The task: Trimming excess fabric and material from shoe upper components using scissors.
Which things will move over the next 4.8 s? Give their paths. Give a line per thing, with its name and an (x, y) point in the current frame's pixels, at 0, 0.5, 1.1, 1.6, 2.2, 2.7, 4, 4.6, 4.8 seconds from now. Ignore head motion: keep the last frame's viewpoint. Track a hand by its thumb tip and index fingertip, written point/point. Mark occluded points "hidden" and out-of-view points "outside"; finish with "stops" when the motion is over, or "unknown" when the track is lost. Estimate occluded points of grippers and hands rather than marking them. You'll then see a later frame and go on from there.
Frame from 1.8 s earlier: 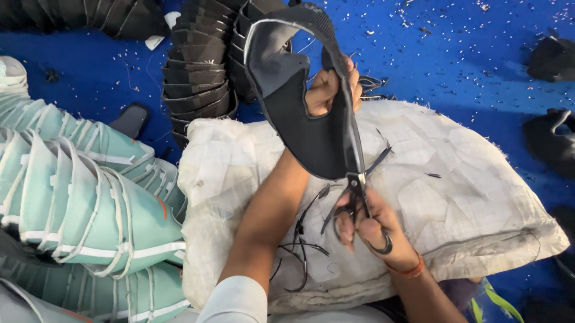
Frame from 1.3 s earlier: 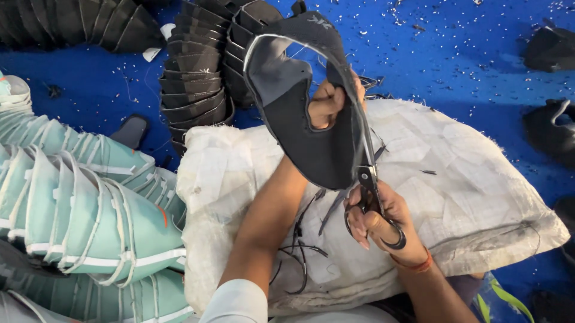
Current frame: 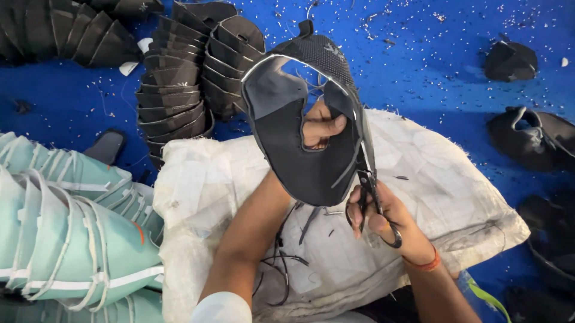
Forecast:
black-handled metal scissors: (367, 179) (374, 184) (383, 173) (409, 170) (370, 181) (494, 179) (435, 167) (407, 142) (382, 121)
black shoe upper with grey lining: (304, 124) (318, 122) (325, 118) (299, 97) (283, 99) (423, 193) (344, 28) (243, 15) (223, 10)
left hand: (344, 120)/(354, 111) (355, 116)/(371, 105) (364, 119)/(378, 117) (322, 79)/(329, 83) (298, 77)/(315, 81) (375, 154)/(388, 122) (319, 117)/(319, 108) (242, 50)/(243, 34) (246, 90)/(244, 87)
right hand: (378, 223)/(354, 198) (366, 221)/(351, 193) (385, 212)/(367, 192) (390, 210)/(380, 183) (392, 215)/(353, 203) (416, 189)/(447, 156) (402, 182)/(401, 172) (377, 160)/(379, 147) (352, 138)/(355, 130)

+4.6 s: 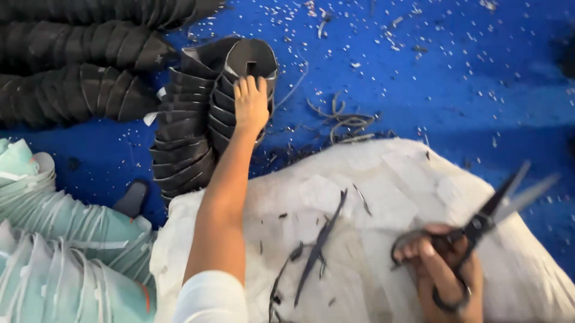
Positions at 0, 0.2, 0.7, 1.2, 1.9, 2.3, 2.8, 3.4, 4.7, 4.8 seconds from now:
black-handled metal scissors: (477, 227) (436, 188) outside outside (371, 197) (396, 214) (444, 165) (325, 186) outside outside
black shoe upper with grey lining: (251, 65) (229, 71) stops
black shoe upper with grey lining: hidden hidden hidden hidden (249, 202) (297, 220) (393, 242) (241, 201) (186, 266) (181, 269)
left hand: (262, 94)/(259, 77) (276, 130)/(276, 123) (285, 146)/(285, 142) (275, 138)/(276, 133) (297, 168)/(307, 147) (306, 179)/(311, 159) (340, 196)/(348, 150) (283, 169)/(287, 141) (181, 195)/(178, 174) (173, 201)/(168, 178)
right hand: (429, 251)/(431, 229) (391, 216)/(395, 201) outside outside (357, 193)/(343, 193) (355, 236)/(368, 210) (326, 237)/(356, 210) (310, 218)/(330, 199) outside outside

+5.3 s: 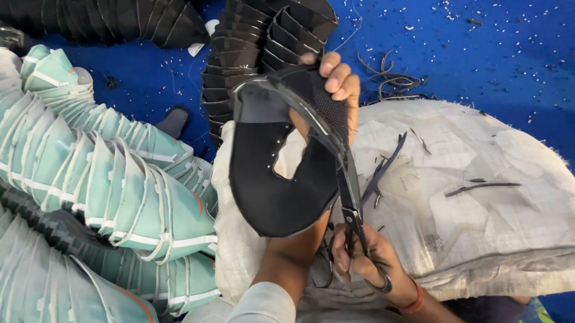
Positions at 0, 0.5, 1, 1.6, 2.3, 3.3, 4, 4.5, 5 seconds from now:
black-handled metal scissors: (352, 215) (365, 219) (368, 214) (375, 217) (372, 215) (376, 208) (384, 205) (377, 208) (378, 215)
black shoe upper with grey lining: (289, 151) (302, 155) (300, 152) (304, 148) (301, 143) (310, 144) (301, 153) (303, 151) (302, 157)
left hand: (297, 79)/(306, 67) (310, 84)/(325, 67) (329, 96)/(349, 72) (347, 89)/(372, 86) (348, 91)/(374, 86) (359, 104)/(388, 97) (352, 105)/(375, 84) (361, 108)/(366, 109) (362, 123)/(374, 123)
right hand: (367, 264)/(338, 241) (379, 267)/(346, 240) (402, 263)/(347, 236) (386, 264)/(360, 242) (410, 266)/(353, 237) (375, 256)/(365, 235) (395, 244)/(369, 231) (368, 251)/(370, 241) (405, 269)/(358, 237)

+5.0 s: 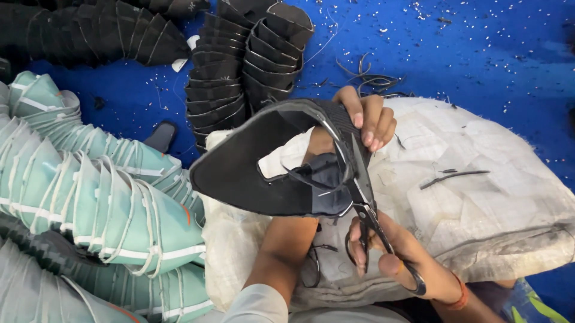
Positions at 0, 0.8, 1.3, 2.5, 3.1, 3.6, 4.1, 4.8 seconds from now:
black-handled metal scissors: (366, 214) (369, 216) (371, 218) (357, 227) (360, 225) (371, 191) (400, 182) (388, 194)
black shoe upper with grey lining: (286, 161) (290, 167) (294, 170) (288, 162) (280, 158) (286, 148) (300, 137) (286, 144)
left hand: (340, 125)/(352, 124) (350, 139)/(366, 145) (351, 152)/(369, 154) (331, 123)/(339, 134) (325, 117)/(334, 126) (334, 111)/(355, 110) (355, 119)/(383, 118) (350, 129)/(369, 125)
right hand: (392, 264)/(350, 236) (388, 266)/(357, 242) (395, 268)/(358, 242) (434, 281)/(340, 253) (360, 265)/(347, 247) (367, 217)/(358, 203) (428, 226)/(382, 213) (448, 245)/(375, 224)

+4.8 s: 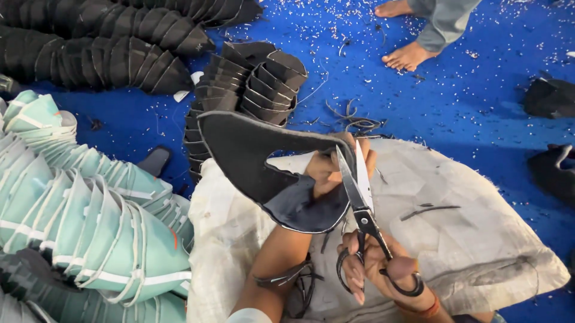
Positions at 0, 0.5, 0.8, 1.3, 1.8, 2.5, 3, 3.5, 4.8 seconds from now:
black-handled metal scissors: (364, 220) (368, 224) (377, 220) (378, 220) (375, 226) (370, 231) (381, 231) (384, 230) (380, 243)
black shoe upper with grey lining: (279, 170) (281, 159) (291, 170) (287, 169) (289, 177) (286, 182) (289, 176) (292, 174) (291, 165)
left hand: (334, 161)/(349, 161) (344, 156)/(351, 164) (347, 156)/(353, 162) (345, 151)/(354, 156) (342, 152)/(352, 148) (336, 171)/(352, 172) (338, 159)/(351, 148) (346, 157)/(350, 151) (333, 162)/(349, 154)
right hand: (413, 264)/(352, 248) (423, 266)/(351, 253) (398, 263)/(364, 248) (407, 261)/(365, 248) (416, 269)/(359, 254) (380, 271)/(361, 256) (396, 268)/(373, 259) (400, 266)/(375, 257) (408, 282)/(372, 270)

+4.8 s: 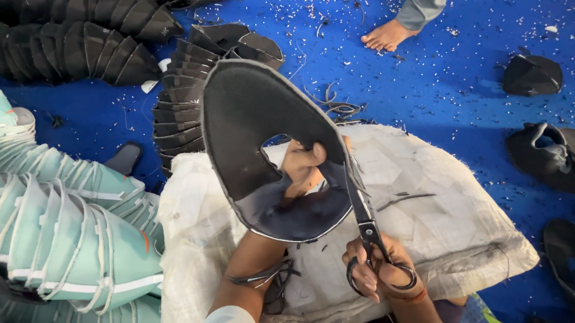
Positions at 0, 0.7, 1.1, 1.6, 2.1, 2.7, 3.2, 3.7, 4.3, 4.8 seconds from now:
black-handled metal scissors: (368, 231) (371, 231) (380, 218) (386, 217) (384, 215) (388, 217) hidden hidden (422, 136) (437, 138)
black shoe upper with grey lining: (274, 153) (285, 149) (307, 137) (304, 142) (307, 141) (321, 135) (343, 103) (362, 151) (354, 163) (357, 141)
left hand: (318, 149)/(336, 140) (327, 150)/(346, 149) (347, 138)/(358, 132) (347, 144)/(353, 129) (349, 144)/(355, 133) (358, 140)/(367, 131) (356, 116)/(345, 85) (347, 120)/(358, 108) (351, 158)/(368, 128) (388, 150)/(390, 114)
right hand: (397, 269)/(360, 257) (391, 267)/(362, 255) (410, 258)/(369, 248) (432, 252)/(375, 248) (425, 255)/(374, 247) (412, 260)/(370, 240) unknown

